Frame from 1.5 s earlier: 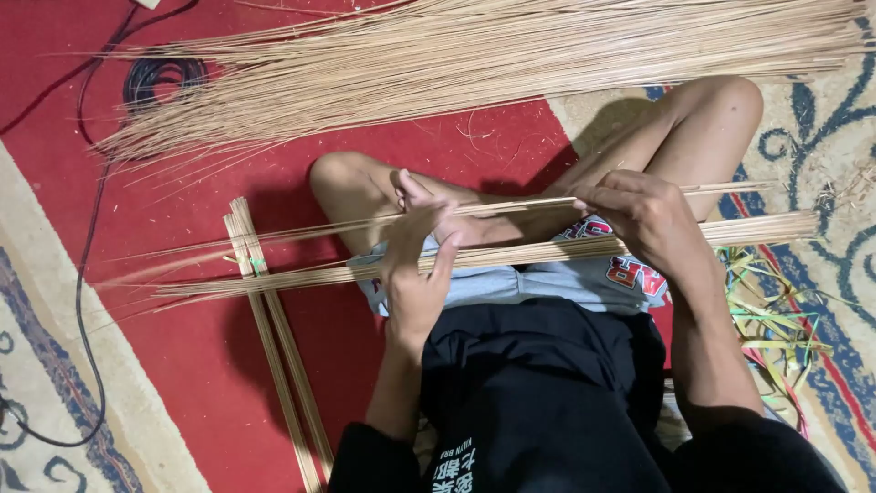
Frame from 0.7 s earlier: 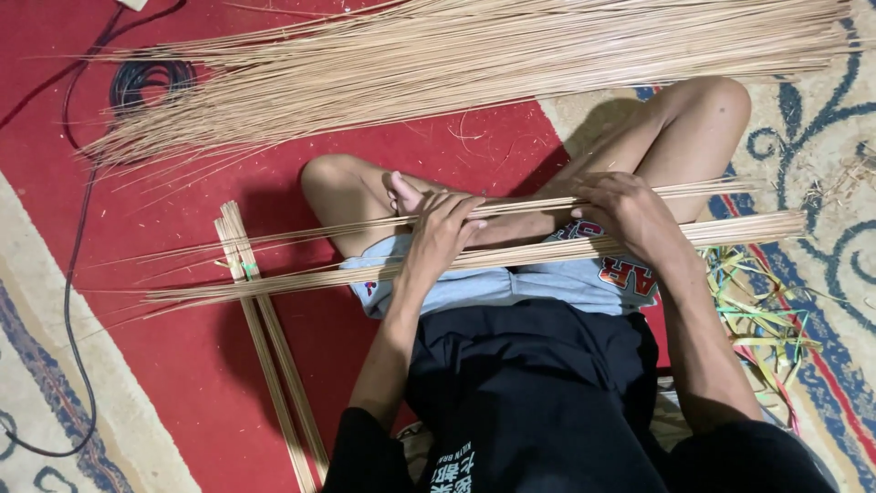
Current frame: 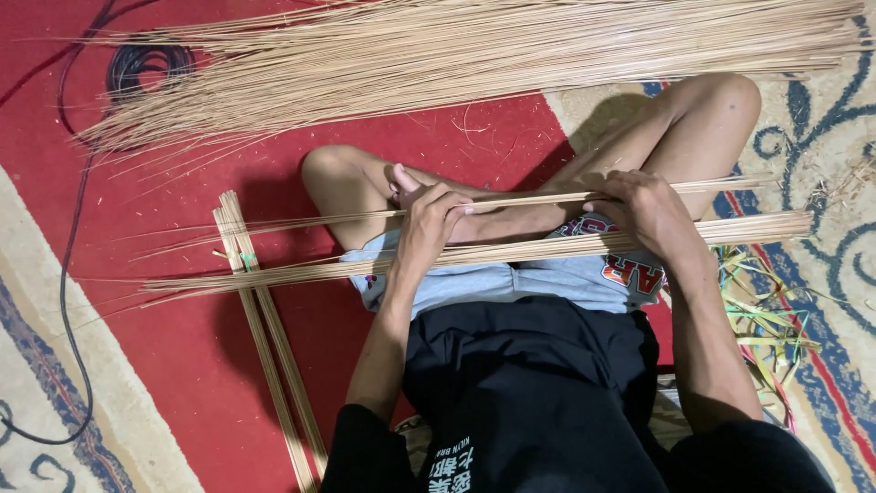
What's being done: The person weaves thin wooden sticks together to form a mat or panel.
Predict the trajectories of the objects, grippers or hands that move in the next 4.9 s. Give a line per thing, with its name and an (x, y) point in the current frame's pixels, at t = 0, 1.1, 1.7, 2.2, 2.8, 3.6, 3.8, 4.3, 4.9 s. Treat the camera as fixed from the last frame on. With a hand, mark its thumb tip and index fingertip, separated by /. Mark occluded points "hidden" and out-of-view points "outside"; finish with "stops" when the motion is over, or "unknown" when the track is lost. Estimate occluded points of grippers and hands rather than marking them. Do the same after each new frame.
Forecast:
small bunch of thin wooden sticks: (479, 204) (474, 204) (460, 209) stops
single thin wooden stick: hidden hidden hidden (566, 35) (589, 160) (624, 214) (621, 218) (611, 227) (623, 235)
left hand: (472, 207)/(472, 206) (470, 209)/(476, 201) (438, 131)/(437, 120) (418, 123)/(420, 118) (433, 148)/(466, 154) (475, 207)/(508, 208) (494, 205)/(518, 204) (491, 206)/(520, 211) (477, 203)/(505, 204)
right hand: (591, 209)/(596, 202) (589, 199)/(598, 200) (544, 79)/(538, 66) (542, 44)/(537, 40) (649, 126)/(656, 107) (669, 179)/(690, 156) (631, 198)/(657, 177) (572, 208)/(589, 189) (574, 202)/(580, 194)

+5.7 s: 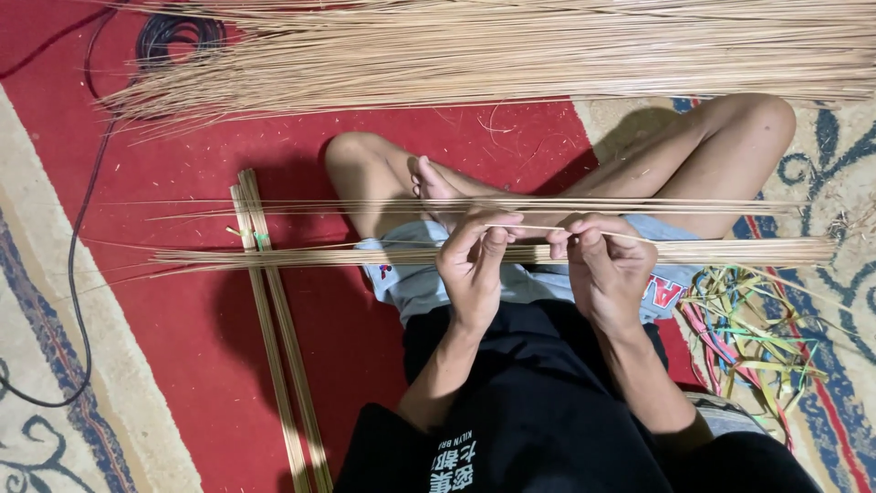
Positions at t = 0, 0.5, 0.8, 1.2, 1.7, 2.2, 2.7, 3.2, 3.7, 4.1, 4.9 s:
single thin wooden stick: (657, 244) (668, 246) (671, 251) (675, 251) (682, 251) (683, 253) (677, 247) (667, 251) (658, 248) (646, 226) (636, 248)
left hand: (502, 226)/(522, 215) (506, 235)/(519, 223) (511, 234)/(527, 232) (509, 242)/(524, 241) (518, 238)/(537, 238) (525, 233)/(538, 237) (519, 232)/(534, 234) (519, 234)/(534, 241) (494, 234)/(504, 235) (517, 254)/(519, 250) (483, 239)/(493, 241)
right hand: (591, 230)/(575, 229) (603, 239)/(591, 239) (586, 240)/(579, 238) (575, 238)/(574, 252) (577, 237)/(567, 255) (572, 236)/(565, 215) (578, 241)/(569, 229) (568, 239)/(561, 231) (585, 240)/(579, 228) (538, 247)/(533, 247) (517, 250)/(507, 241)

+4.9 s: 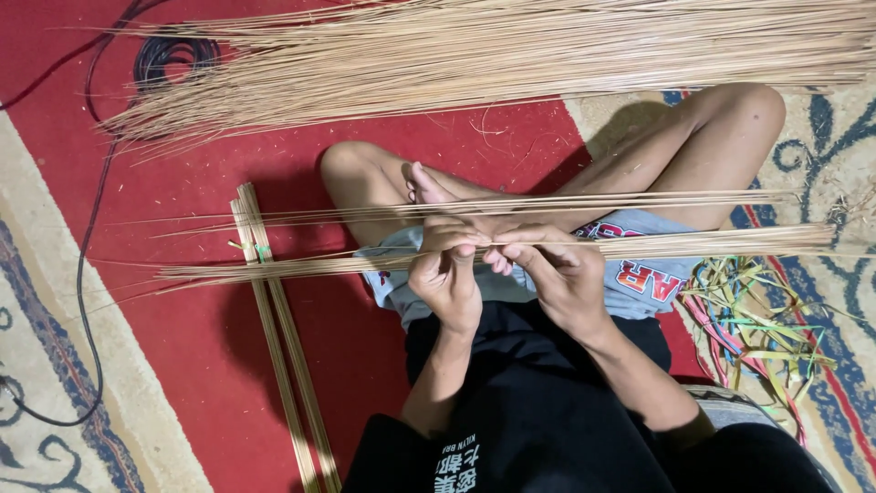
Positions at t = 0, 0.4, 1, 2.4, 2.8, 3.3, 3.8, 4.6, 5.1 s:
single thin wooden stick: (623, 242) (619, 234) (622, 241) (619, 220) (597, 222) (566, 229) (559, 237) (567, 249) (566, 255)
left hand: (469, 240)/(481, 240) (468, 234)/(486, 239) (475, 227)/(499, 237) (490, 231)/(509, 232) (488, 237)/(504, 231) (523, 245)/(511, 233) (518, 241)/(506, 226) (501, 239)/(506, 246) (509, 238)/(503, 253)
right hand: (505, 249)/(494, 240) (538, 232)/(527, 229) (536, 242)/(525, 234) (581, 220)/(562, 218) (609, 209)/(589, 212) (609, 206)/(591, 215) (591, 222)/(571, 222) (564, 242)/(549, 240) (549, 253)/(537, 256)

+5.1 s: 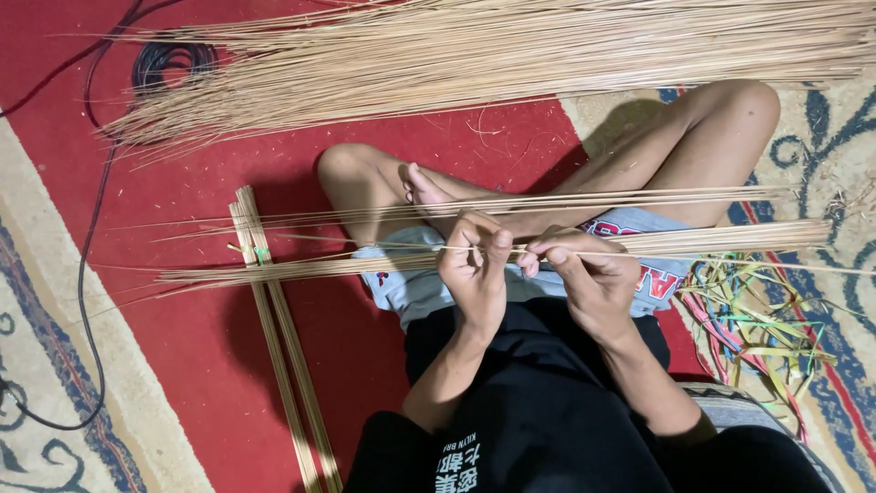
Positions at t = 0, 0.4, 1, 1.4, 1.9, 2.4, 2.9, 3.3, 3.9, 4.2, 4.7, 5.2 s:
single thin wooden stick: (561, 252) (546, 243) (531, 255) (530, 250) (526, 250) (527, 246) (526, 238) (520, 245) (513, 233) (512, 232) (491, 233) (484, 234)
left hand: (504, 235)/(498, 251) (502, 240)/(515, 238) (528, 252)/(536, 250) (503, 253)/(518, 245) (480, 255)/(499, 249) (467, 249)/(484, 244) (437, 239)/(458, 237) (504, 239)/(507, 240) (441, 232)/(456, 233) (452, 227)/(463, 228) (461, 225)/(487, 224) (457, 228)/(475, 227)
right hand: (545, 249)/(532, 253) (557, 254)/(552, 243) (567, 233)/(551, 254) (547, 252)/(541, 251) (537, 259)/(531, 258) (579, 243)/(550, 238) (549, 247)/(537, 245) (569, 242)/(553, 241) (592, 232)/(570, 230) (593, 220)/(572, 226) (572, 218)/(560, 211) (573, 228)/(570, 209)

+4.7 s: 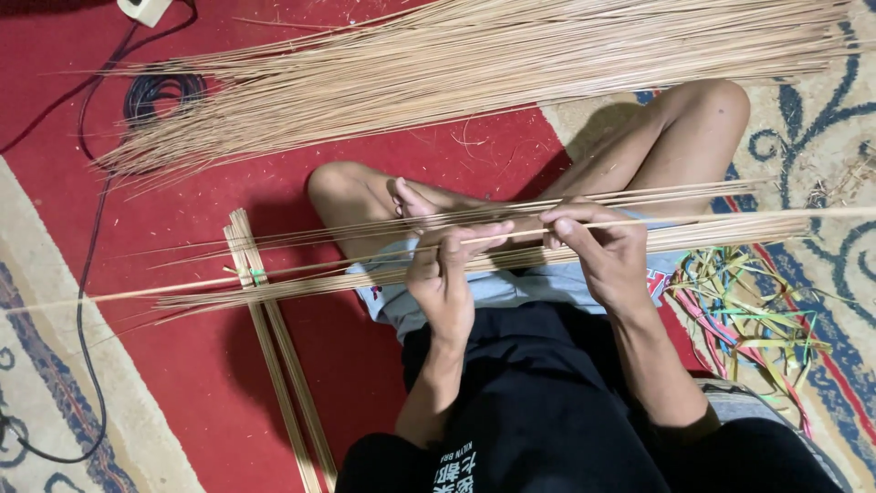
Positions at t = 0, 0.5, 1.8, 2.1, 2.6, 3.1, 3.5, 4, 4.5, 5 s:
single thin wooden stick: (479, 240) (473, 241) (461, 243) (456, 248) (450, 244) (428, 251) (400, 250) (379, 247) (359, 254) (348, 256)
left hand: (449, 233)/(474, 231) (445, 236)/(463, 234) (420, 244)/(443, 240) (430, 241)/(455, 239) (438, 237)/(457, 240) (458, 235)/(487, 233) (447, 233)/(476, 233) (437, 233)/(458, 217) (443, 236)/(461, 222) (458, 236)/(473, 231)
right hand: (558, 223)/(546, 216) (560, 232)/(555, 213) (557, 244)/(556, 219) (577, 231)/(559, 228) (575, 218)/(562, 216) (553, 226)/(541, 225) (552, 232)/(543, 230) (561, 219)/(549, 217) (557, 226)/(547, 223) (549, 234)/(540, 227)

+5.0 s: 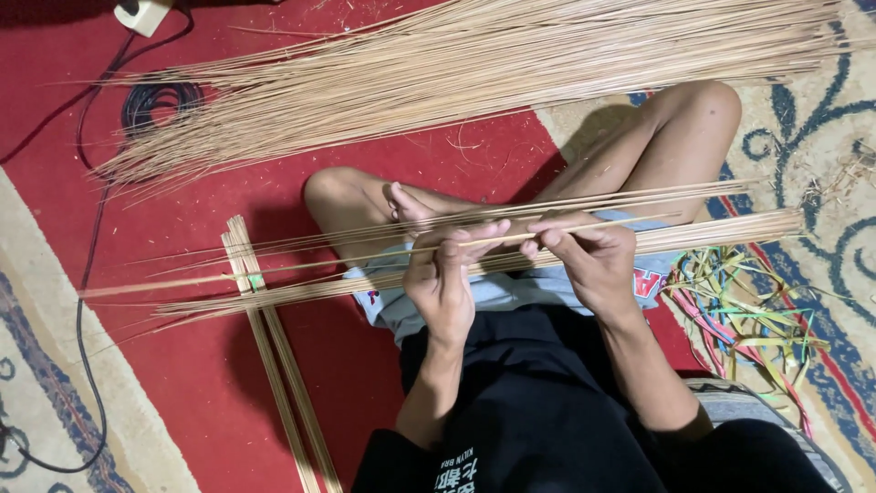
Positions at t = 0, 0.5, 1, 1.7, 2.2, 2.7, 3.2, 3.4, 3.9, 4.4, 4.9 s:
single thin wooden stick: (342, 262) (330, 251) (330, 267) (338, 269) (328, 264) (313, 295) (314, 271) (314, 282) (314, 280) (350, 235) hidden
left hand: (452, 239)/(467, 234) (429, 235)/(455, 237) (442, 240)/(463, 240) (444, 241)/(466, 239) (454, 236)/(469, 232) (491, 241)/(502, 237) (466, 238)/(477, 233) (477, 244)/(488, 236) (481, 248)/(487, 239) (379, 216)/(408, 203) (354, 230)/(363, 246)
right hand: (544, 236)/(535, 228) (538, 246)/(532, 238) (548, 238)/(546, 217) (531, 239)/(534, 233) (579, 219)/(566, 219) (623, 198)/(562, 219) (593, 216)/(572, 214) (611, 202)/(583, 232) (594, 212)/(583, 246) (684, 168)/(681, 168) (720, 175)/(739, 175)

